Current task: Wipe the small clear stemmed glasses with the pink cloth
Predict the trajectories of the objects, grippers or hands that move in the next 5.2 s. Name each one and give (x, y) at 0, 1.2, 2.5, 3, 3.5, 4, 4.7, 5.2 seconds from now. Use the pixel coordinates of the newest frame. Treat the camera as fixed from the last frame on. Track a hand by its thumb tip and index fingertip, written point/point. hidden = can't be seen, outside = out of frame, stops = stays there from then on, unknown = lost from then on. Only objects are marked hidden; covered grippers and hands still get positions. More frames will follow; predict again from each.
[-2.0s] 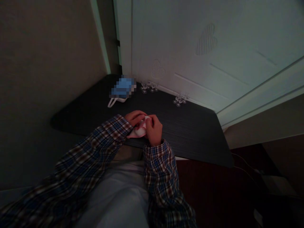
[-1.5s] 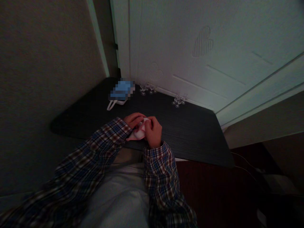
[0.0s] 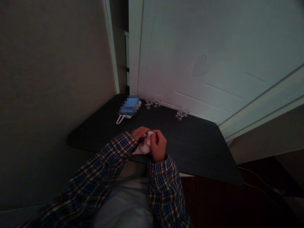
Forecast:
left hand: (146, 130)/(151, 132) (143, 126)/(150, 132) (145, 130)/(151, 132) (143, 131)/(150, 131) (146, 133)/(151, 131) (145, 129)/(146, 124) (146, 133)/(146, 129) (146, 137)/(148, 131)

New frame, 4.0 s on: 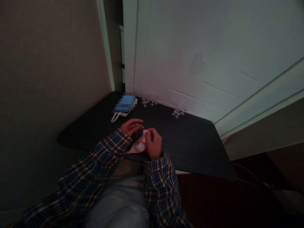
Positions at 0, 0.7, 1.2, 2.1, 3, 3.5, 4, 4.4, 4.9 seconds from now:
small clear stemmed glass: (138, 132) (139, 128) (143, 130) (143, 128) stops
left hand: (141, 127)/(142, 122) (142, 132)/(142, 127) (142, 135)/(144, 129) (142, 134)/(145, 128) stops

